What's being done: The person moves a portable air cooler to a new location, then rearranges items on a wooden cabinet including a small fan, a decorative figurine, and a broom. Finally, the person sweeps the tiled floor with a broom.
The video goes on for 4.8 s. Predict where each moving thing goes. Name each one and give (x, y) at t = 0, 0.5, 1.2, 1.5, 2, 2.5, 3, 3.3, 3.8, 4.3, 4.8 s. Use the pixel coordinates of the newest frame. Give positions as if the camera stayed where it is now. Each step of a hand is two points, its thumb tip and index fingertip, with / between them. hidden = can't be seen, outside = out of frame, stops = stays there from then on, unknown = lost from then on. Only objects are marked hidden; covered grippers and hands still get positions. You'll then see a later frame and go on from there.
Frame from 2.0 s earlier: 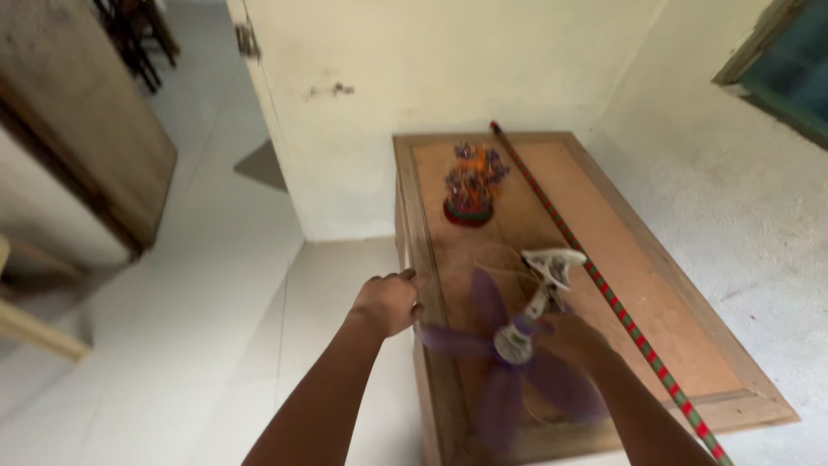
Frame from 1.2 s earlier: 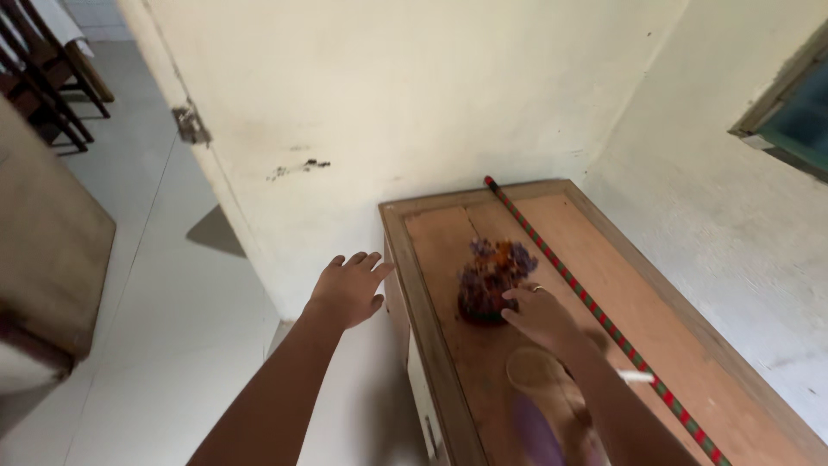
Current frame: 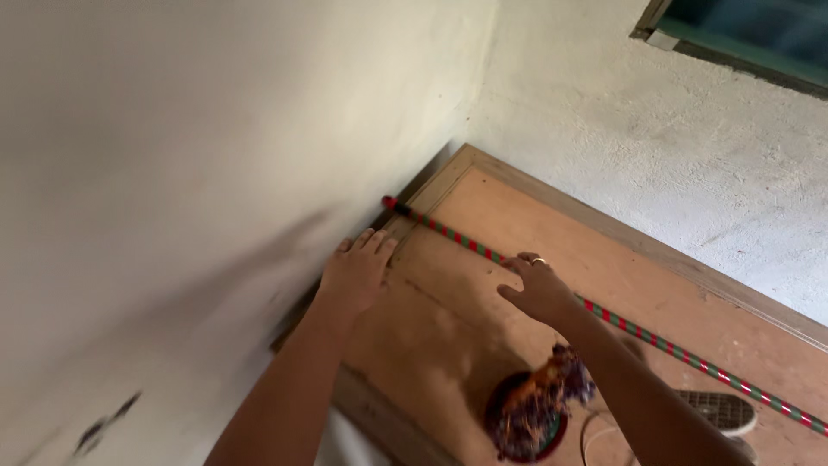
red and green striped broom: (686, 357) (589, 299) (607, 315) (572, 273) stops
wooden cabinet: (569, 349) (569, 349) (569, 349) (569, 349) (555, 305) (535, 283) (497, 280) stops
left hand: (384, 281)/(389, 237) (413, 230)/(428, 207) (458, 245)/(473, 242) (479, 223)/(486, 196) (503, 205)/(498, 172) (481, 183)/(481, 153) (484, 172)/(489, 149) (496, 186)/(513, 170) (561, 288)/(588, 281) (497, 407)/(523, 384) (431, 449)/(468, 404)
right hand: (500, 288)/(504, 260) (526, 294)/(531, 261) (587, 334)/(598, 320) (578, 269)/(595, 253) (556, 221)/(583, 206) (533, 196)/(563, 193) (541, 220)/(563, 201) (542, 239)/(574, 217) (563, 396)/(605, 390) outside outside

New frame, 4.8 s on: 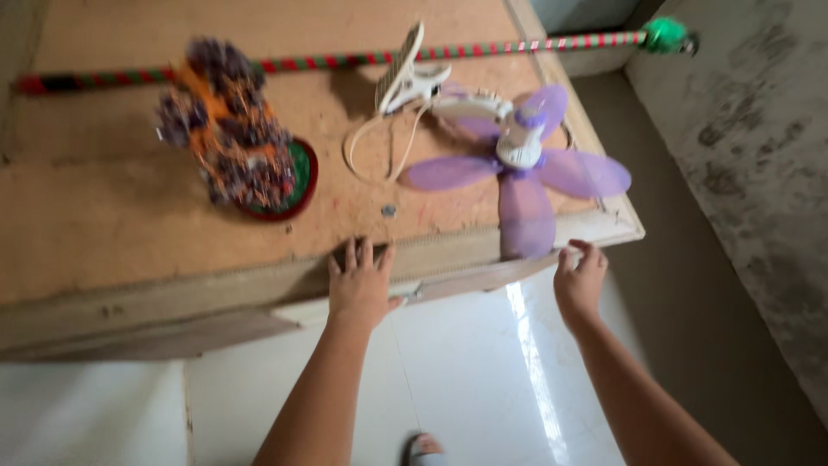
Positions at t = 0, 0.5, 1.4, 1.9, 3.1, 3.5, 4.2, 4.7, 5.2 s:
wooden cabinet: (317, 162) (330, 174) (335, 181) (315, 166) stops
left hand: (400, 303)/(389, 245) (447, 265)/(411, 234) (417, 255)/(411, 237) (413, 249)/(403, 236) (478, 78)/(458, 43) (494, 68)/(461, 36) (574, 77)/(533, 49) (510, 61)/(469, 43) (405, 43)/(360, 38)
right hand: (563, 253)/(571, 241) (560, 211)/(564, 213) (568, 198)/(568, 205) (562, 240)/(560, 221) (573, 87)/(564, 62) (542, 70)/(529, 42) (560, 60)/(536, 35) (499, 39)/(470, 7) (390, 33)/(363, 12)

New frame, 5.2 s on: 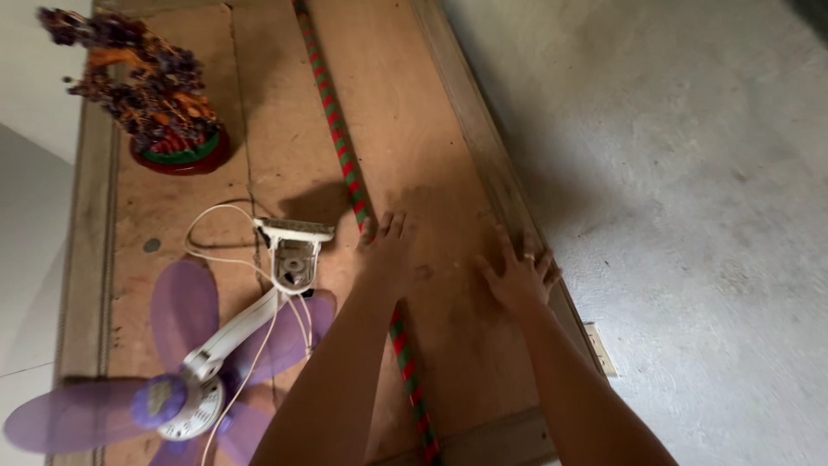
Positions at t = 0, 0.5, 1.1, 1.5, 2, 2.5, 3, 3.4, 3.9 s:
wooden cabinet: (310, 220) (313, 202) (311, 192) (308, 200) (307, 164) (314, 189) (301, 215) stops
left hand: (430, 274)/(412, 218) (458, 250)/(449, 183) (446, 238)/(451, 174) (456, 240)/(453, 177) (455, 230)/(451, 154) (453, 222)/(443, 163) (382, 196)/(368, 146) (294, 196)/(271, 138) (75, 251)/(31, 177)
right hand: (475, 261)/(501, 227) (472, 236)/(504, 204) (477, 230)/(507, 199) (464, 234)/(494, 195) (453, 211)/(482, 174) (459, 207)/(487, 170) (423, 228)/(434, 194) (382, 216)/(392, 154) (145, 264)/(153, 184)

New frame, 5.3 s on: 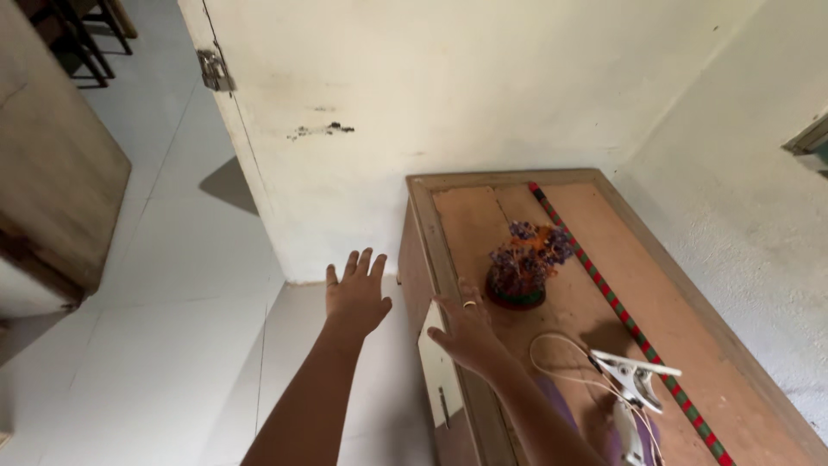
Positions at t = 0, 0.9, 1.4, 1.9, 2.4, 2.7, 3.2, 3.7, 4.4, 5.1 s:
wooden cabinet: (582, 330) (582, 330) (582, 330) (548, 311) (547, 308) (539, 305) (536, 308) (543, 314) (542, 344) (539, 324)
left hand: (387, 303)/(381, 256) (397, 222)/(409, 195) (419, 218)/(427, 197) (430, 228)/(426, 207) (434, 214)/(425, 200) (435, 207)/(425, 193) (437, 211)/(427, 197) (437, 207)/(428, 192) (433, 245)/(432, 218) (492, 365)/(497, 340)
right hand: (430, 335)/(438, 297) (432, 263)/(452, 246) (412, 271)/(442, 259) (418, 265)/(438, 248) (422, 269)/(439, 241) (421, 267)/(438, 236) (425, 269)/(439, 233) (426, 277)/(451, 250) (422, 283)/(451, 255) outside/(525, 451)

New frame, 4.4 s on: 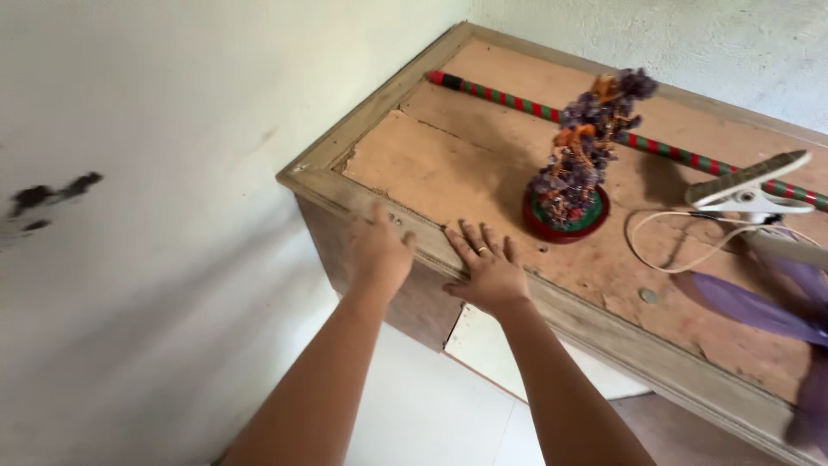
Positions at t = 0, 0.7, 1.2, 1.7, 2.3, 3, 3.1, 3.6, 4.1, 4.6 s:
wooden cabinet: (576, 233) (550, 216) (550, 216) (550, 216) (550, 216) (550, 216) (550, 216) (587, 223) (599, 206) (620, 203)
left hand: (411, 233)/(374, 198) (739, 332)/(697, 290) outside outside outside outside outside outside/(798, 181) (819, 168)/(785, 172) (817, 158)/(796, 138)
right hand: (444, 294)/(446, 226) outside outside outside outside outside (821, 197)/outside (827, 195)/outside (805, 191)/(808, 175) (802, 179)/(800, 167)

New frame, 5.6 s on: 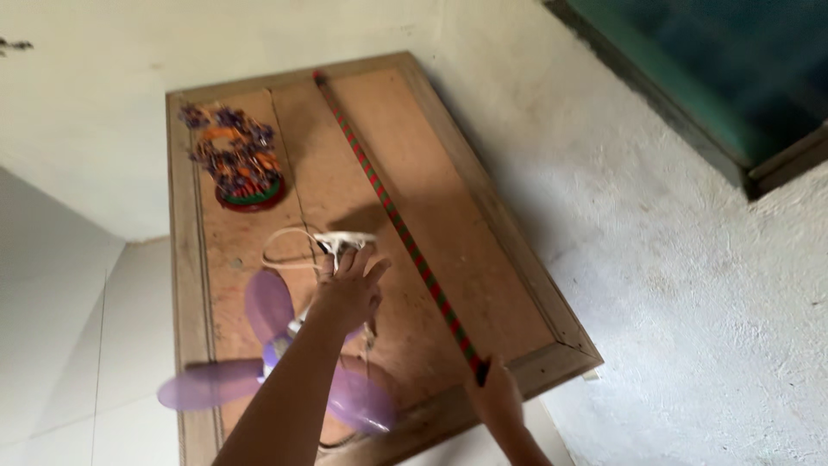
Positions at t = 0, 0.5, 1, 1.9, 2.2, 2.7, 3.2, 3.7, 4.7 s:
red and green striped broom: (459, 333) (488, 253) (468, 144) (242, 50) (138, 37) (122, 5) outside outside outside
left hand: (378, 298)/(385, 260) (342, 211)/(352, 161) (345, 147)/(361, 89) (177, 68)/(185, 43) (52, 39)/(64, 2) outside outside outside outside
right hand: (473, 376)/(487, 368) (501, 273)/(508, 255) (482, 153)/(470, 134) (247, 172)/(257, 121) (40, 125)/(52, 109) (35, 3)/(42, 4) outside outside outside

